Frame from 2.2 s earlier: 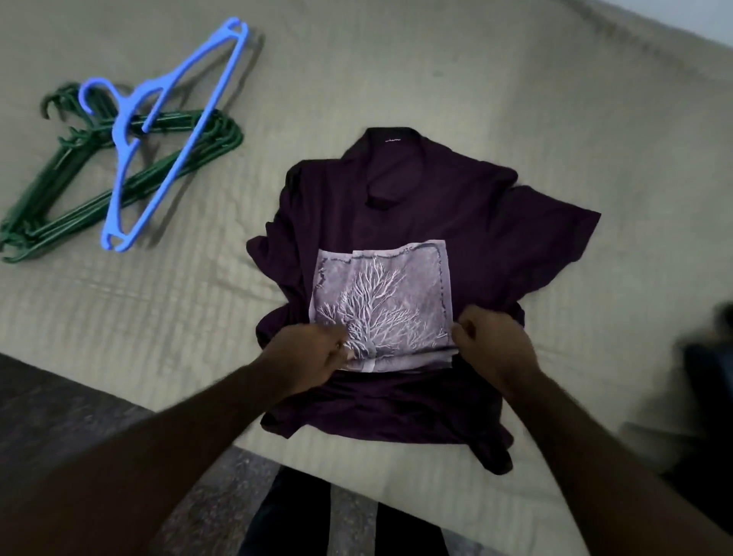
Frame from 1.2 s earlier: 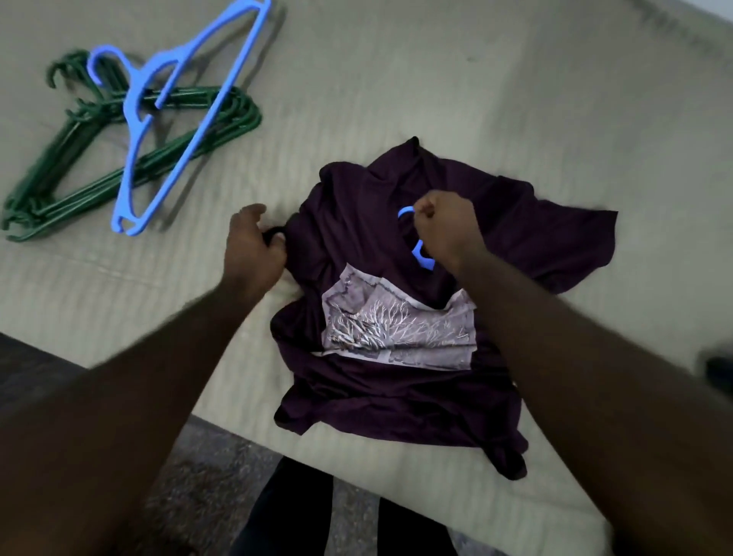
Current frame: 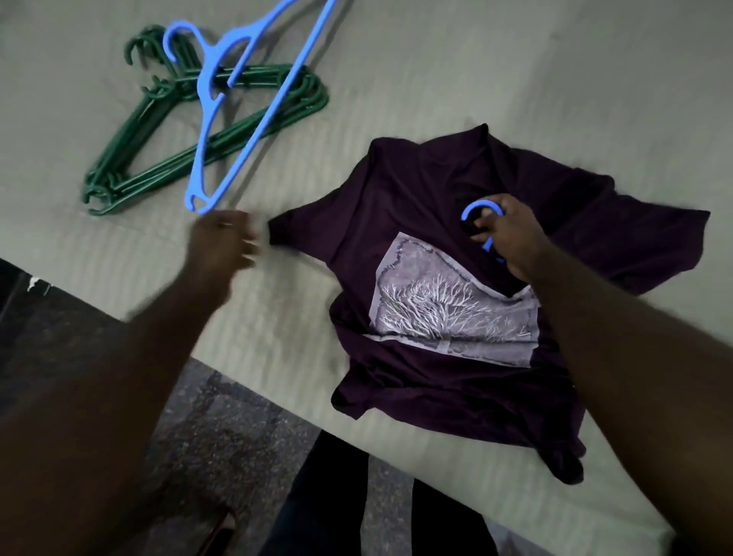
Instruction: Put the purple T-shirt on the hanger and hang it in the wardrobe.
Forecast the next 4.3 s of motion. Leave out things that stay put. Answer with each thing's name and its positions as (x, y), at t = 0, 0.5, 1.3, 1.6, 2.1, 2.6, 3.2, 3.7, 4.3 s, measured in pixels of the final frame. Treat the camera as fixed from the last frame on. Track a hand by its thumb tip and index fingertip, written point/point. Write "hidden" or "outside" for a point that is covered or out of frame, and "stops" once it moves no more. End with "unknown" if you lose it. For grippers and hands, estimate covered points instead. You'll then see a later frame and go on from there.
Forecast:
purple T-shirt with tree print: (456, 298) (455, 301) (456, 308) (454, 302) (455, 307) (452, 304) (464, 318) stops
blue plastic hanger: (493, 250) (505, 242) (506, 249) (530, 236) (516, 244) (519, 242) (507, 243) (502, 250) (485, 247)
left hand: (255, 220)/(258, 230) (331, 356)/(328, 368) (325, 291)/(332, 313) (326, 350)/(326, 363) (369, 299)/(364, 326) (358, 268)/(343, 296) (366, 376)/(350, 404) (364, 278)/(352, 277) (488, 259)/(469, 226)
right hand: (481, 214)/(477, 209) (508, 185)/(498, 201) (507, 196)/(497, 215) (548, 184)/(531, 198) (530, 188)/(514, 203) (533, 190)/(512, 203) (547, 185)/(528, 202) (542, 189)/(523, 205) (548, 209)/(560, 196)

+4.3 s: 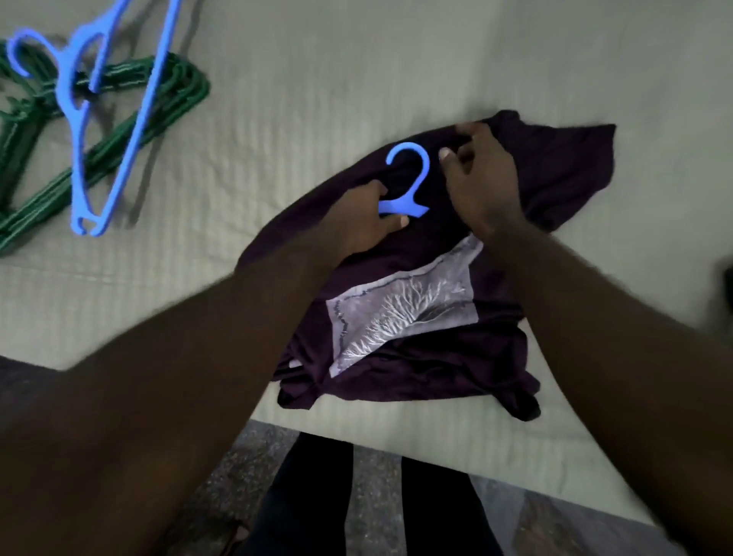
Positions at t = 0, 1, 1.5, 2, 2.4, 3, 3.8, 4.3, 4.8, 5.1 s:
purple T-shirt with tree print: (403, 284) (417, 294) (420, 294) (424, 293) (421, 287) (503, 548) hidden hidden hidden hidden
blue plastic hanger: (403, 207) (395, 210) (389, 201) (373, 163) (371, 138) hidden hidden hidden hidden hidden
left hand: (406, 218)/(384, 190) (391, 213)/(383, 208) (401, 195)/(380, 203) (370, 156)/(360, 176) (366, 133)/(355, 149) unknown
right hand: (451, 154)/(463, 139) (525, 330)/(527, 343) (536, 277)/(530, 280) (527, 339)/(517, 369) (529, 335)/(521, 344) unknown

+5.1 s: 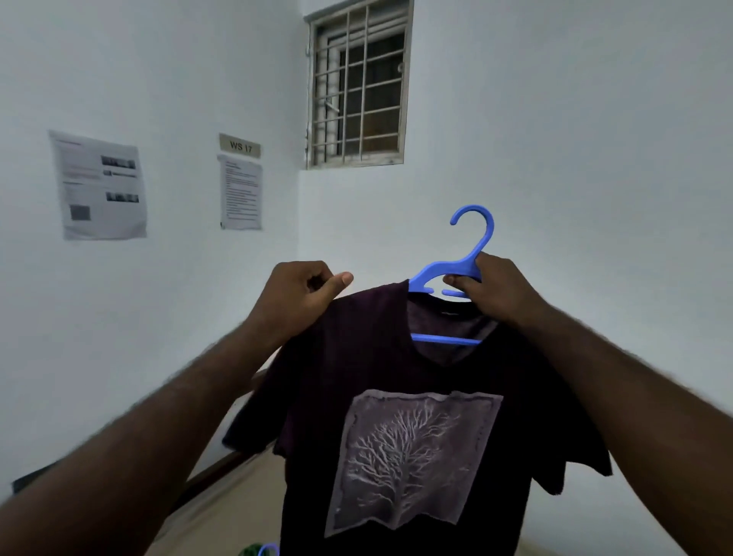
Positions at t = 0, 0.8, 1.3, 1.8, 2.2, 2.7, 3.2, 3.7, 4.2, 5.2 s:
purple T-shirt with tree print: (415, 436) (421, 382) (441, 382) (428, 384) (430, 382) (412, 383) (423, 385) (415, 379) (425, 380) (423, 376)
blue plastic hanger: (454, 275) (448, 236) (460, 229) (428, 226) (421, 225) (409, 229) (409, 225) (414, 222) (422, 228) (435, 219)
left hand: (348, 277)/(336, 295) (394, 242)/(391, 243) (410, 236)/(404, 243) (384, 241)/(376, 247) (381, 240)/(374, 246) (371, 239)/(365, 242) (370, 240)/(363, 243) (372, 235)/(368, 240) (338, 267)/(331, 287) (347, 258)/(343, 262)
right hand: (449, 274)/(474, 282) (468, 231)/(477, 245) (496, 226)/(498, 238) (535, 249)/(536, 261) (522, 236)/(525, 241) (547, 265)/(536, 281) (539, 262)/(545, 256) (473, 240)/(467, 244) (483, 239)/(479, 244) (494, 235)/(494, 243)

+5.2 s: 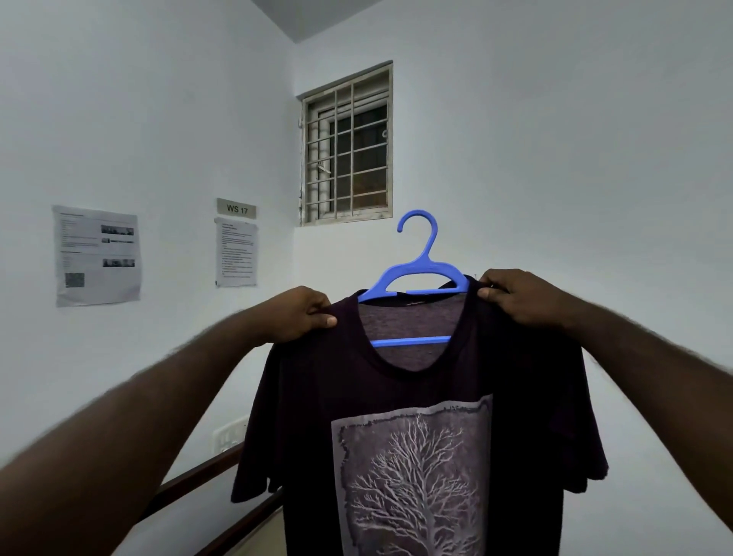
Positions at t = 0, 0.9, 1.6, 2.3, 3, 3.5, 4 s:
purple T-shirt with tree print: (418, 441) (419, 365) (414, 414) (431, 422) (435, 427) (416, 421) (411, 423)
blue plastic hanger: (419, 275) (431, 200) (418, 259) (424, 267) (434, 278) (427, 269) (430, 267)
left hand: (334, 317)/(330, 322) (340, 232)/(343, 226) (354, 278)/(356, 280) (263, 384)/(268, 383) (244, 380)/(236, 391) (285, 332)/(296, 303) (308, 300)/(302, 314)
right hand: (479, 288)/(479, 296) (491, 222)/(495, 230) (432, 263)/(443, 260) (436, 269)/(444, 267) (447, 278)/(456, 277) (439, 272)/(450, 276) (444, 271)/(456, 275)

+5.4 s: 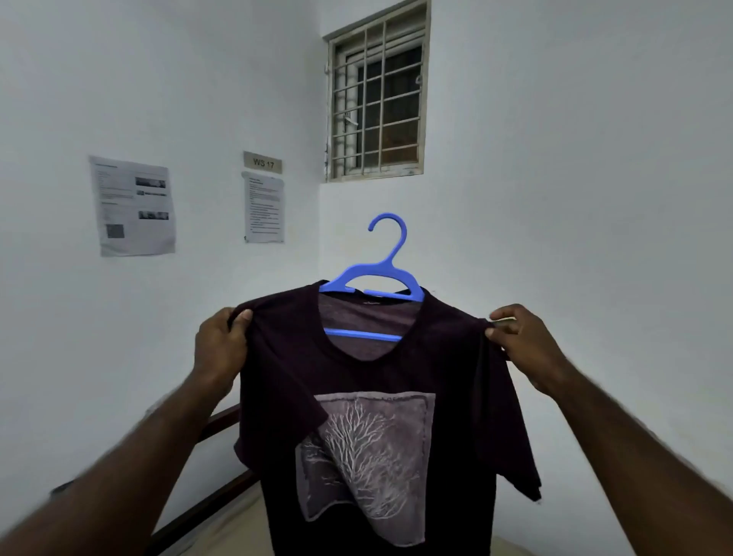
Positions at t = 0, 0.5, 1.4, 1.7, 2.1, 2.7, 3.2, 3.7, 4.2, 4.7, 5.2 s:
purple T-shirt with tree print: (372, 433) (317, 548) hidden hidden hidden hidden hidden hidden hidden hidden hidden
blue plastic hanger: (376, 279) (305, 404) hidden hidden hidden hidden hidden hidden hidden hidden hidden
left hand: (244, 310)/(249, 324) (179, 496)/(157, 498) unknown
right hand: (486, 336)/(486, 325) (405, 436)/(403, 427) outside unknown

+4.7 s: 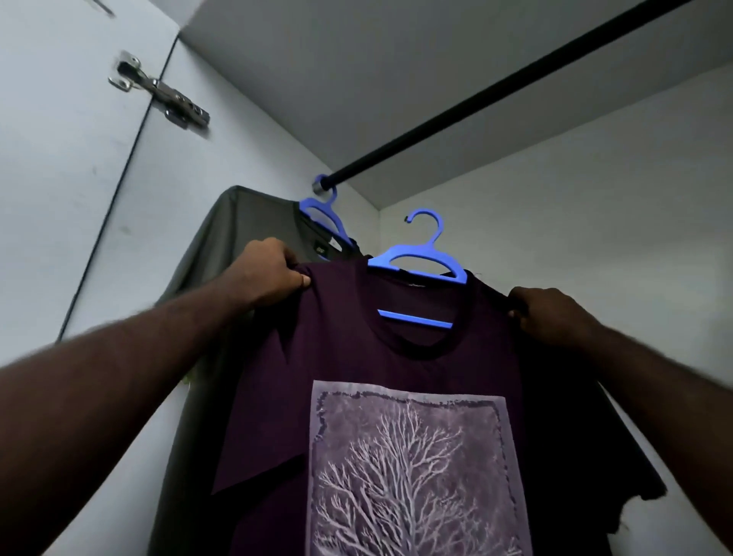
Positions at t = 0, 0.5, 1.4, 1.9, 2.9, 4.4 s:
purple T-shirt with tree print: (407, 436) (362, 356) (316, 329) (315, 335) (300, 341) (293, 328)
blue plastic hanger: (420, 259) (381, 238) (332, 201) (331, 210) (323, 214) (310, 210)
left hand: (306, 275)/(297, 273) (291, 225)/(282, 222) (253, 167)/(236, 147) (287, 191)/(282, 183) (293, 186)/(285, 180) (265, 197)/(247, 195)
right hand: (510, 311)/(510, 309) (450, 282)/(452, 280) (388, 252)/(391, 246) (363, 229)/(367, 222) (338, 249)/(337, 242) (305, 213)/(309, 229)

